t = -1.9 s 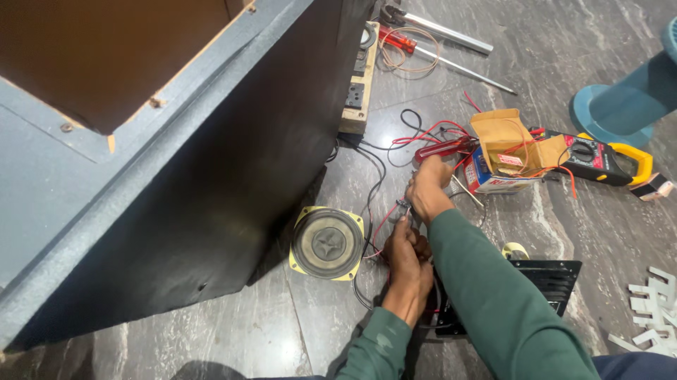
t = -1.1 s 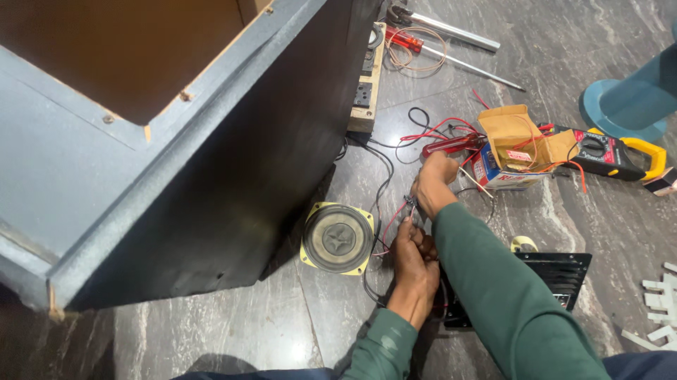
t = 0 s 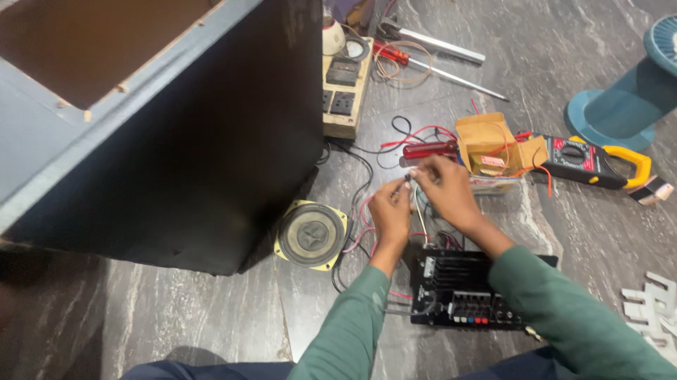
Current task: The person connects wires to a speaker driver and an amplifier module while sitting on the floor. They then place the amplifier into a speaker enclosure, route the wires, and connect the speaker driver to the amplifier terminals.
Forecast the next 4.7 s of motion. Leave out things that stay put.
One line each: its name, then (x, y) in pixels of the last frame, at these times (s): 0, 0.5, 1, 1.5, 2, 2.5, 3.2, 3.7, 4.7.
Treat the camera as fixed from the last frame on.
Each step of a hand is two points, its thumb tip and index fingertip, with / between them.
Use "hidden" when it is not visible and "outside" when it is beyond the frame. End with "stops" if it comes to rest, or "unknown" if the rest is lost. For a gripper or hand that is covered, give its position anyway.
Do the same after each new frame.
bunch of coloured amplifier wires: (409, 183) (402, 177) (398, 174) (393, 176) (404, 170) (411, 172) (409, 174) (419, 167) (448, 175)
left hand: (406, 182)/(407, 177) (400, 183)/(399, 173) (390, 176)/(389, 172) (378, 179)/(384, 178) (394, 171)/(405, 175) (398, 181)/(404, 192) (396, 169)/(404, 182) (400, 160)/(408, 179) (427, 179)/(441, 203)
right hand: (412, 172)/(421, 167) (404, 179)/(404, 168) (405, 166)/(397, 164) (402, 171)/(405, 165) (409, 161)/(415, 172) (434, 149)/(416, 152) (417, 166)/(421, 159) (425, 155)/(419, 151) (503, 123)/(479, 150)

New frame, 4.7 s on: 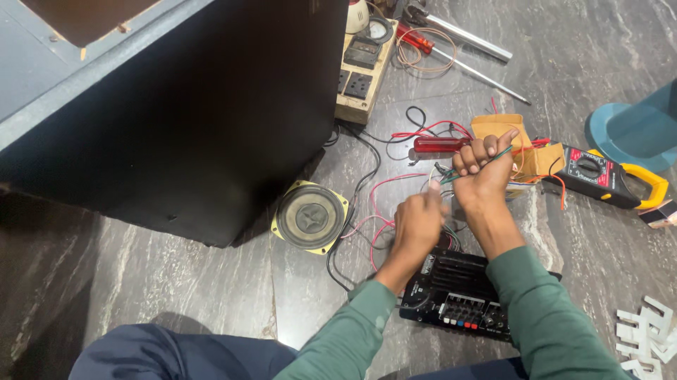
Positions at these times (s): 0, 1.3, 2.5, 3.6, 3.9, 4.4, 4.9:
bunch of coloured amplifier wires: (457, 178) (454, 176) (424, 182) (418, 174) (428, 170) (432, 202) (458, 200)
left hand: (435, 179)/(445, 205) (381, 171)/(420, 173) (363, 146)/(370, 149) (361, 134)/(364, 146) (355, 138)/(359, 147) (330, 120)/(328, 128) (364, 125)/(378, 126)
right hand: (521, 131)/(491, 157) (490, 130)/(465, 158) (428, 151)/(418, 179) (393, 157)/(391, 179) (405, 154)/(400, 182) (405, 196)/(402, 220) (505, 158)/(475, 169)

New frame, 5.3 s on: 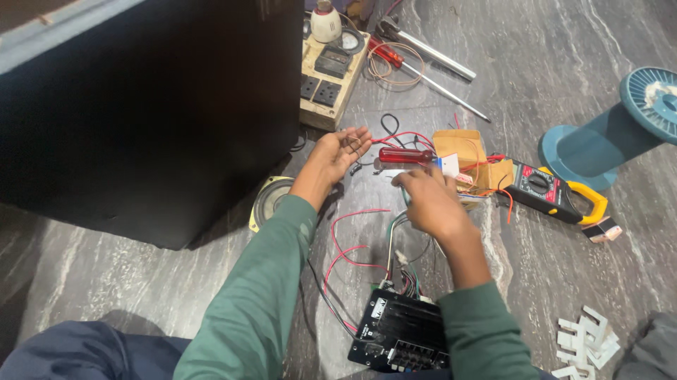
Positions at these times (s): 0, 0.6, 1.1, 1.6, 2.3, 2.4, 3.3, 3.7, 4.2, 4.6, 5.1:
small round speaker driver with yellow frame: (274, 204) (274, 204) (274, 204) (274, 204) (279, 213) (278, 212) (286, 214) (276, 209) (275, 205) (277, 200) (277, 194)
bunch of coloured amplifier wires: (400, 216) (372, 213) (367, 226) (354, 237) stops
left hand: (347, 131)/(356, 131) (353, 128)/(362, 131) (326, 116)/(332, 124) (345, 124)/(365, 138) (296, 167)/(294, 180) (292, 164)/(291, 178) (309, 165)/(304, 183) (309, 161)/(303, 175) (304, 165)/(303, 160) (308, 168)/(306, 170) (313, 164)/(311, 170)
right hand: (421, 201)/(396, 178) (371, 175)/(373, 177) (358, 186)/(360, 201) (395, 177)/(427, 158) (331, 216)/(336, 197) (342, 216)/(345, 197) (311, 224)/(319, 179) (291, 233)/(305, 164) (300, 230)/(309, 162) (301, 214)/(309, 160) (302, 211)/(313, 155)

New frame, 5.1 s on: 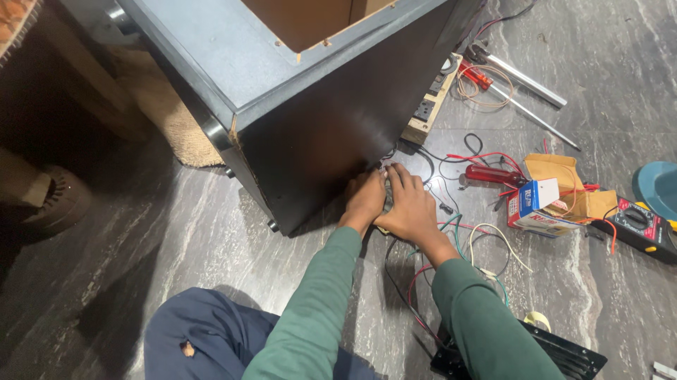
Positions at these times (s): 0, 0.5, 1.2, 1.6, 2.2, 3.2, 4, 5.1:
small round speaker driver with yellow frame: (387, 198) (389, 199) (389, 199) (395, 197) (401, 190) (403, 194) (396, 205) (539, 181)
left hand: (384, 174)/(379, 179) (387, 174)/(381, 178) (385, 171)/(382, 173) (388, 175)/(386, 175) (394, 166)/(392, 167) (398, 175)/(398, 166) (414, 211)/(404, 191) (527, 137)/(507, 147)
right hand: (374, 217)/(391, 165) (377, 218)/(393, 166) (378, 224)/(393, 166) (386, 220)/(398, 164) (390, 212)/(400, 155) (392, 216)/(408, 162) (412, 225)/(385, 201) (570, 155)/(543, 168)

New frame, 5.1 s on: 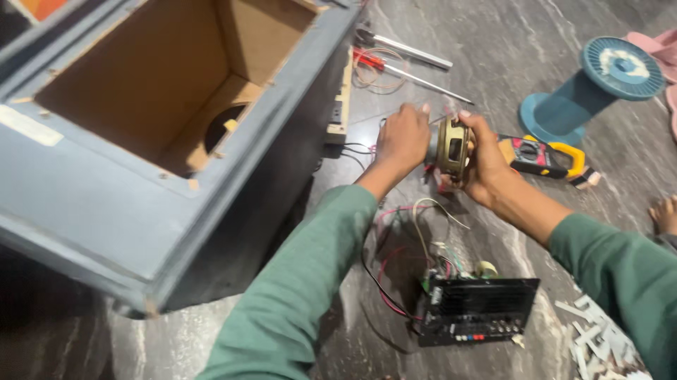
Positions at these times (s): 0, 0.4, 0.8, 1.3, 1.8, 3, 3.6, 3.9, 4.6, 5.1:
small round speaker driver with yellow frame: (449, 148) (485, 204) (510, 200) (527, 198) stops
black amplifier module: (478, 308) (478, 308) (471, 307) (405, 228) (406, 227) (421, 218) (408, 238) (409, 243) (404, 249) (413, 241)
bunch of coloured amplifier wires: (421, 234) (421, 234) (421, 234) (421, 234) (421, 234) (357, 232) (353, 246) (355, 235) (362, 257) (384, 187)
left hand: (428, 109)/(414, 120) (438, 251)/(413, 237) (437, 298)/(412, 282) (368, 224)/(354, 210) (378, 240)/(381, 202) (390, 211)/(370, 222) (365, 216)/(341, 215) (360, 182)/(348, 204) (375, 231)/(357, 245) (413, 163)/(405, 175)
right hand: (465, 118)/(448, 132) (461, 198)/(472, 186) (490, 205)/(527, 170) (441, 225)/(433, 192) (420, 227)/(418, 193) (452, 229)/(444, 213) (440, 249)/(445, 237) (446, 263)/(405, 219) (430, 255)/(390, 236) (400, 261)/(408, 173)

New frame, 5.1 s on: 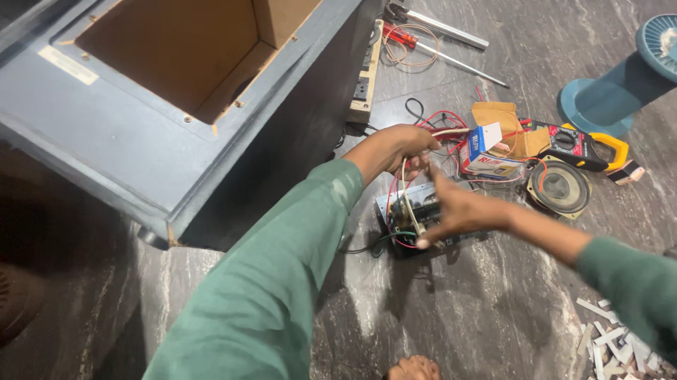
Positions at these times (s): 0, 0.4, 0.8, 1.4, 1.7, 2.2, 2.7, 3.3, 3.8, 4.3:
black amplifier module: (423, 220) (423, 220) (423, 220) (423, 220) (423, 220) (423, 220) (423, 220) (423, 220) (439, 204) (421, 158)
bunch of coloured amplifier wires: (407, 169) (417, 174) (430, 179) (436, 171) (428, 173) (434, 161) (447, 161) (449, 158) (457, 148) (481, 102)
left hand: (440, 146)/(430, 157) (444, 145)/(429, 165) (392, 164)/(367, 168) (395, 148)/(380, 161) (409, 182)/(398, 199) (426, 120)/(424, 116) (458, 93)/(459, 102) (440, 106)/(430, 78) (393, 183)/(383, 188) (400, 130)/(384, 145)
right hand: (417, 243)/(433, 154) (399, 212)/(412, 179) (426, 190)/(424, 178) (431, 187)/(426, 177) (426, 195)/(423, 176) (425, 185)/(429, 153) (440, 147)/(433, 157) (442, 133)/(433, 138) (455, 121)/(448, 120) (490, 58)/(486, 56)

